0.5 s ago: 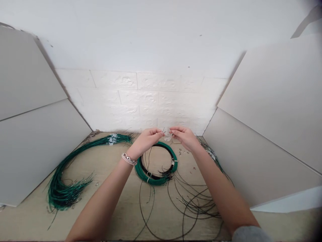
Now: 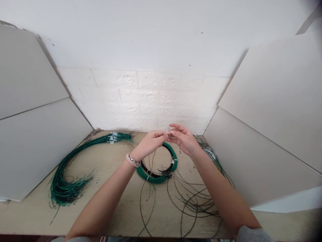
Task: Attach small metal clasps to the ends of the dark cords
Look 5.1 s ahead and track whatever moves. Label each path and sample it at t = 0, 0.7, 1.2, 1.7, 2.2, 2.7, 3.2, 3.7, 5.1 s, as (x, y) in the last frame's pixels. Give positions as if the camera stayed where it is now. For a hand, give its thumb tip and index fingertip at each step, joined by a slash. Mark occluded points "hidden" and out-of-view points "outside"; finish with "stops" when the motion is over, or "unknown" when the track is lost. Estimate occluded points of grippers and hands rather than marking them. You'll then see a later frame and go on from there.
thin dark cord: (141, 188) (142, 187) (143, 187) (146, 187) (150, 187) (150, 188) (144, 189) stops
left hand: (169, 136)/(168, 144) (169, 135)/(169, 143) (168, 132)/(167, 142) (170, 133)/(163, 141) (167, 131)/(160, 138) (166, 132)/(161, 138) (168, 133)/(169, 142) stops
right hand: (172, 132)/(170, 126) (171, 135)/(171, 124) (170, 136)/(165, 129) (169, 137)/(164, 130) (174, 131)/(174, 130) (166, 134)/(164, 133) (170, 131)/(170, 133) (170, 133)/(170, 135) (170, 134)/(170, 137)

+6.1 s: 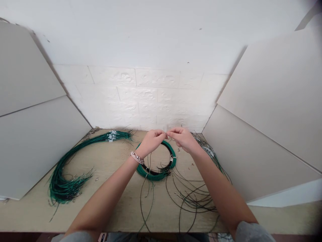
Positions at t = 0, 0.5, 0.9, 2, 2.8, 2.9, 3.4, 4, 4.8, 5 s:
left hand: (166, 134)/(167, 141) (169, 131)/(167, 138) (161, 130)/(158, 136) (162, 129)/(164, 132) (164, 130)/(165, 132) (164, 130)/(165, 131) (164, 130)/(166, 131) (164, 130)/(165, 131) (165, 130)/(167, 133) (166, 130)/(168, 133)

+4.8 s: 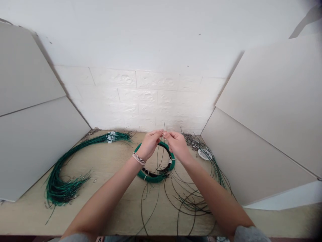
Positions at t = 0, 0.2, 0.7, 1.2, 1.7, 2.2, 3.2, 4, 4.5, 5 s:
left hand: (165, 132)/(166, 135) (165, 132)/(167, 135) (165, 131)/(167, 136) (162, 129)/(165, 132) (167, 134)/(168, 138) (170, 137)/(170, 137) (167, 133)/(166, 137) (164, 131)/(166, 135) (167, 132)/(167, 137) (167, 134)/(168, 138)

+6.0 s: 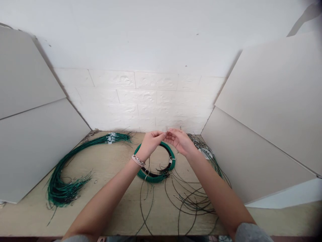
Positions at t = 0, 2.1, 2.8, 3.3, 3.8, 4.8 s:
thin dark cord: (141, 188) (145, 190) (146, 189) (147, 191) stops
left hand: (167, 134)/(167, 139) (153, 140)/(153, 142) (148, 133)/(156, 138) (151, 136)/(157, 143) (154, 138)/(157, 146) (155, 140)/(158, 147)

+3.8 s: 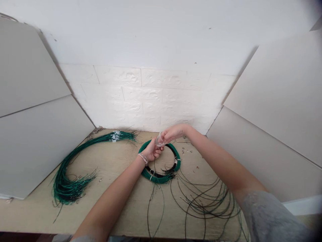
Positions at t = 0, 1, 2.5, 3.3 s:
left hand: (159, 137)/(162, 145) (160, 139)/(163, 147) (162, 143)/(162, 147) (161, 142)/(161, 147)
right hand: (165, 143)/(161, 143) (164, 145)/(162, 145) (165, 149)/(162, 148) (169, 131)/(169, 129)

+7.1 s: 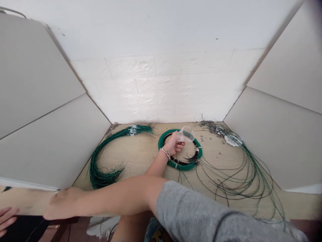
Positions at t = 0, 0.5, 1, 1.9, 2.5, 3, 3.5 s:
thin dark cord: (179, 168) (178, 168) (179, 182) (180, 177) stops
small clear plastic cup: (185, 135) (185, 134) (180, 130) (189, 115) (186, 123) stops
left hand: (178, 132)/(183, 141) (180, 132)/(184, 141) (178, 131)/(181, 137) (172, 129)/(180, 132) (170, 127)/(180, 130) (171, 128)/(179, 130) (176, 133)/(176, 130)

